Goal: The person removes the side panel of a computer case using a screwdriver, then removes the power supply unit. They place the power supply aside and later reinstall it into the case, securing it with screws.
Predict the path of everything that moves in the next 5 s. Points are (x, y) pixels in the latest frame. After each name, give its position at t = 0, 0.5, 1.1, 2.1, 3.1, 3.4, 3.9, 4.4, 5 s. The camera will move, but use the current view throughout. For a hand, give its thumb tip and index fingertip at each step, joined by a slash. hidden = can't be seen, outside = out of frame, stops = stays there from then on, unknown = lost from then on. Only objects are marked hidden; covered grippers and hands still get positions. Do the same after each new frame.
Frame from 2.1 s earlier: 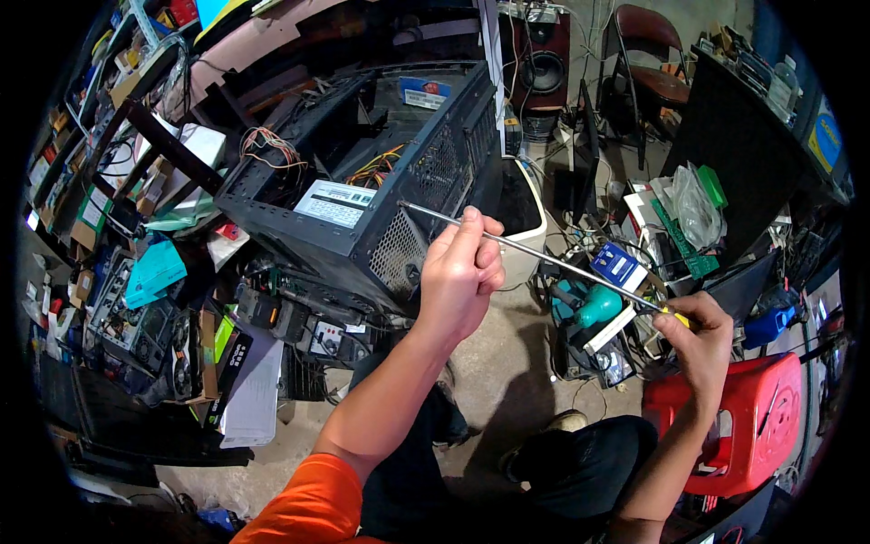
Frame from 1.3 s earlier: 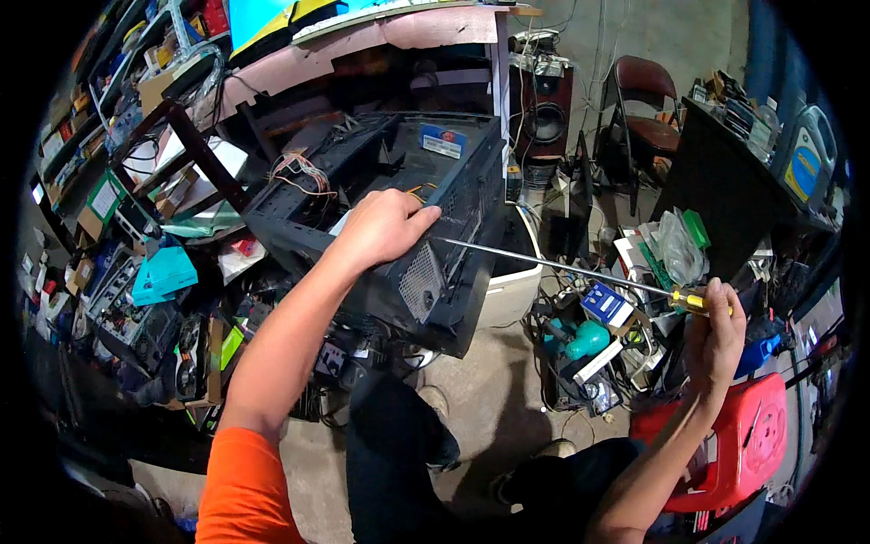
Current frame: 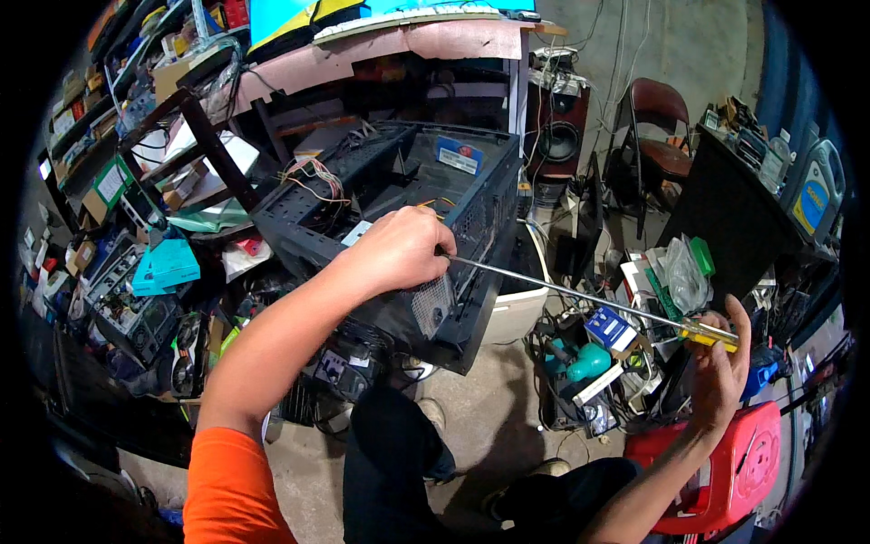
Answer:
long yellow-handled screwdriver: (591, 298) (584, 303) (575, 300) (584, 306) (574, 314) (570, 322) (570, 328) (578, 322) (616, 416)
left hand: (441, 264)/(446, 251) (438, 262)/(446, 250) (436, 263)/(444, 250) (433, 262)/(441, 247) (372, 168)/(371, 184) (355, 196)/(363, 210) (364, 215)/(328, 232) (368, 218)/(327, 235) (314, 279)/(314, 286)
right hand: (725, 333)/(728, 304) (710, 331)/(709, 320) (712, 329)/(709, 315) (705, 334)/(707, 320) (714, 346)/(715, 334) (709, 348)/(711, 335) (706, 349)/(709, 339) (712, 344)/(712, 335) (695, 438)/(689, 447)

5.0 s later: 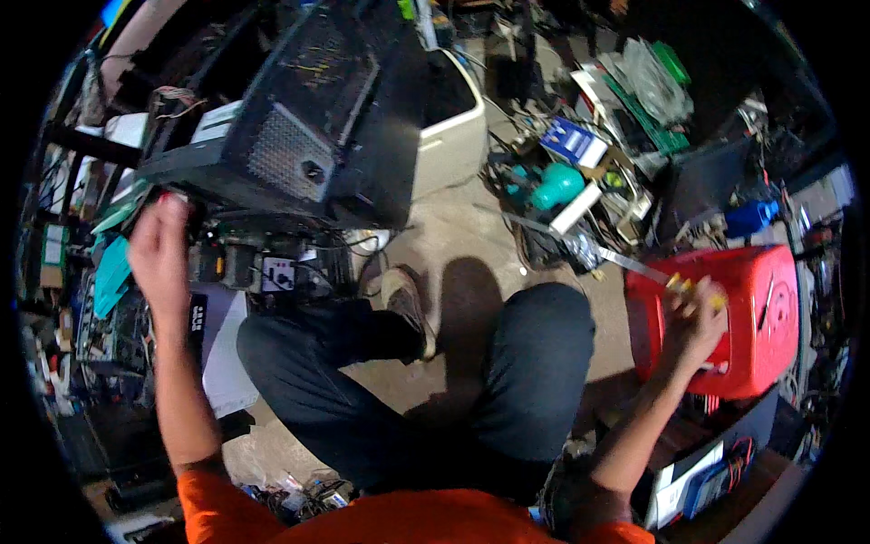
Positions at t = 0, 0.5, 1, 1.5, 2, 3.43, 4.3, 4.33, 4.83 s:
long yellow-handled screwdriver: (605, 253) (524, 300) (488, 265) stops
gray power supply with orange and yellow wires: (245, 133) (245, 133) (245, 133) (243, 141) (246, 124) (284, 94) outside outside hidden
left hand: (174, 203)/(185, 210) (334, 308)/(331, 316) (457, 264)/(448, 271) (417, 236)/(412, 243) (407, 215)/(401, 224) (267, 165)/(231, 134) (259, 165)/(241, 144) (258, 163)/(240, 143) (208, 202)/(200, 182)
right hand: (710, 283)/(703, 295) (550, 343)/(543, 344) (421, 51)/(423, 51) (223, 147)/(211, 135) (230, 108)/(212, 86) (295, 89)/(291, 63) unknown

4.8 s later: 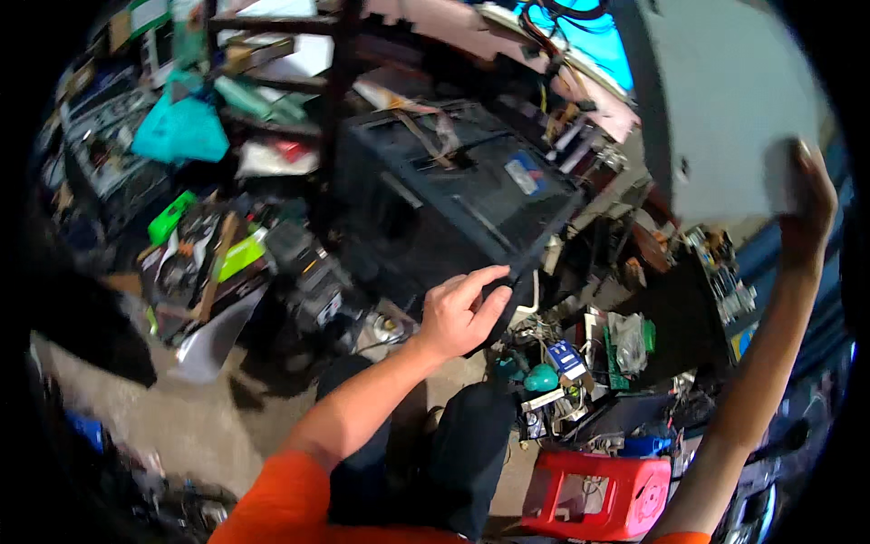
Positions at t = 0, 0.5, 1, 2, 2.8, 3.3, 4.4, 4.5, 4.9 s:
open black computer case: (455, 204) (455, 204) (455, 204) (455, 204) (470, 222) (471, 217) (500, 216) stops
gray power supply with orange and yellow wires: (727, 116) (326, 444) (261, 397) (267, 363) hidden hidden (271, 356) stops
left hand: (495, 291)/(494, 272) (179, 410)/(219, 429) (256, 425)/(245, 406) (259, 398)/(254, 394) (423, 294)/(412, 320) (435, 320)/(421, 330) (427, 443)/(427, 434) (428, 440)/(434, 433) (434, 424)/(439, 422)
right hand: (795, 148)/(777, 129) (391, 472)/(333, 381) (286, 399)/(263, 376) (388, 256)/(398, 231) (536, 279)/(554, 265) (536, 268)/(553, 254) (356, 266)/(359, 270) (353, 268)/(355, 275) (361, 279)/(364, 283)

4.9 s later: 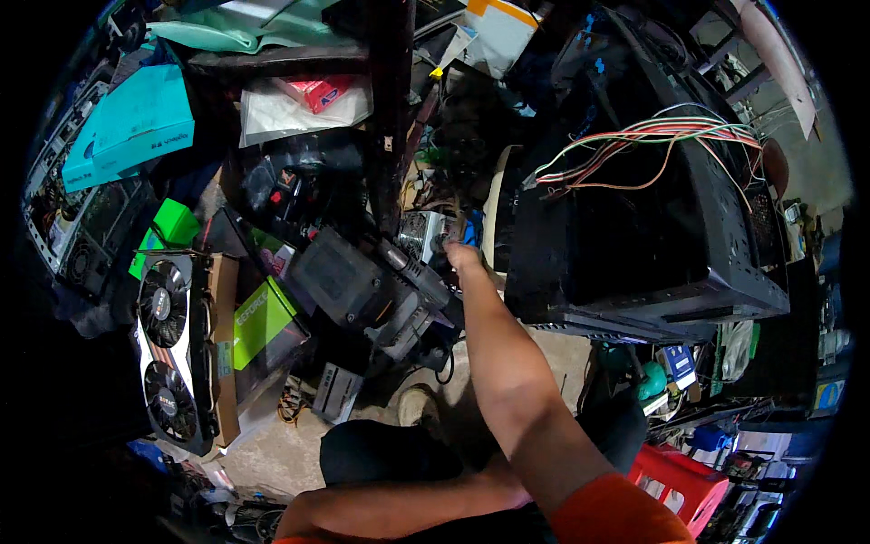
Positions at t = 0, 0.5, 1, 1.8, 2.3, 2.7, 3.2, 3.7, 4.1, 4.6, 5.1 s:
gray power supply with round fan grille: (426, 234) (420, 234) (421, 234) (449, 223) (508, 364) hidden outside (661, 543) (668, 538) (665, 538) (657, 525)
left hand: (547, 477)/(551, 466) (553, 467)/(559, 461) (543, 464)/(545, 453) (557, 447)/(562, 423) (546, 384)/(548, 377) (549, 405)/(607, 402) (571, 515)/(613, 489) (619, 477)/(623, 467) (621, 476)/(623, 465) (621, 479)/(622, 466) (605, 450)/(609, 446)
right hand: (443, 247)/(447, 249) (443, 236)/(453, 235) (431, 234)/(441, 232) (472, 102)/(481, 108) unknown

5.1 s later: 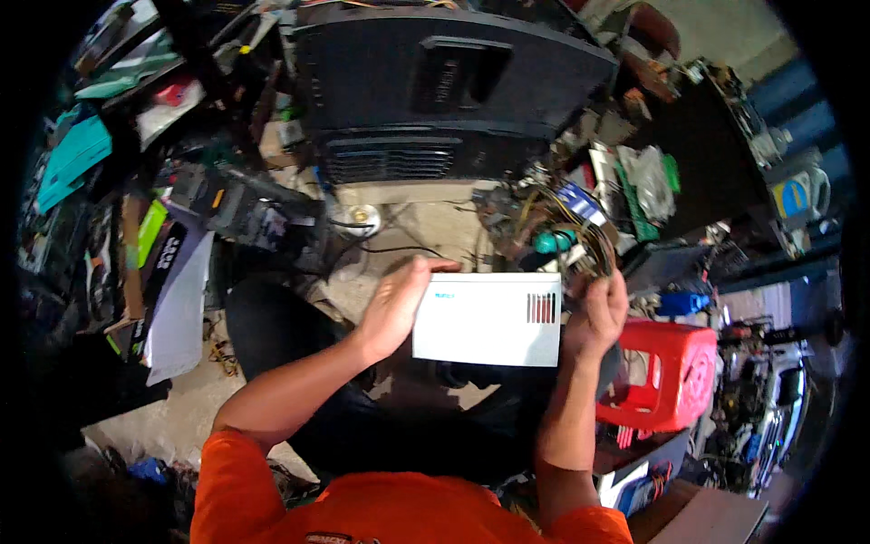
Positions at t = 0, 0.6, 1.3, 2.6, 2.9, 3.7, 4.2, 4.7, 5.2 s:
open black computer case: (449, 65) (449, 65) (449, 65) (449, 65) (449, 65) (449, 65) (449, 65) (449, 65) (459, 19)
gray power supply with round fan grille: (487, 318) (536, 270) (559, 257) (522, 253) (521, 252) (521, 253) (518, 252) (524, 244) (535, 245)
black power cord: (387, 249) (410, 253) (322, 250) (306, 168) (312, 200) (247, 39) hidden hidden hidden
left hand: (422, 259)/(455, 272) (393, 296)/(383, 277) (255, 200)/(228, 189) (259, 146)/(220, 156) (292, 189)/(248, 200) (234, 93)/(204, 127) unknown
right hand: (602, 280)/(592, 255) (626, 209)/(611, 217) (650, 206)/(631, 205) (615, 181)/(608, 190) (615, 179)/(602, 177) (612, 177)/(598, 177) (606, 180)/(597, 178) (604, 179)/(593, 181) (609, 185)/(598, 188)

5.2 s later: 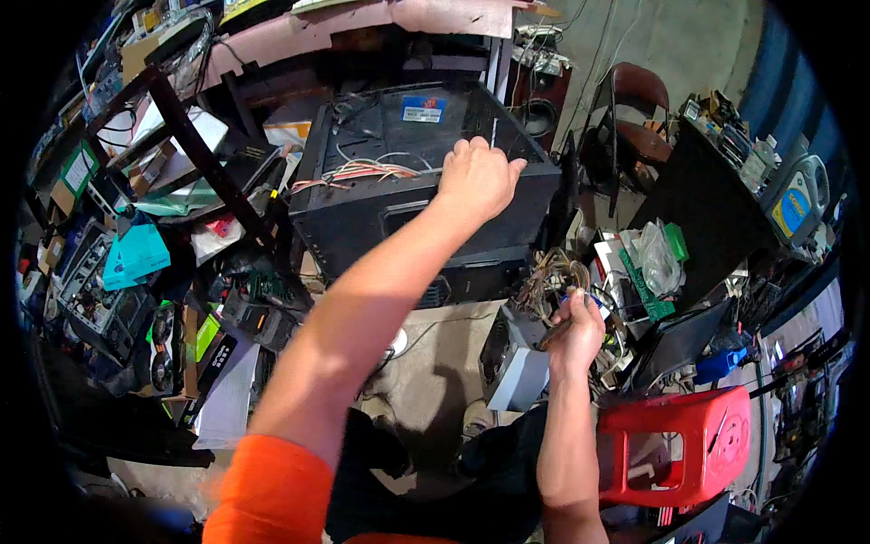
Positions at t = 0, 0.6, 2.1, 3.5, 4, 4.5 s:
open black computer case: (421, 177) (414, 181) (437, 206) (358, 203) stops
gray power supply with round fan grille: (517, 358) (550, 375) (687, 210) (395, 80) (385, 139) (442, 170)
left hand: (520, 165)/(489, 166) (455, 179)/(435, 186) (349, 197)/(348, 185) (365, 151)/(387, 185) (310, 158)/(341, 157) (434, 242)/(376, 198)
right hand: (582, 290)/(572, 295) (607, 299)/(599, 304) unknown

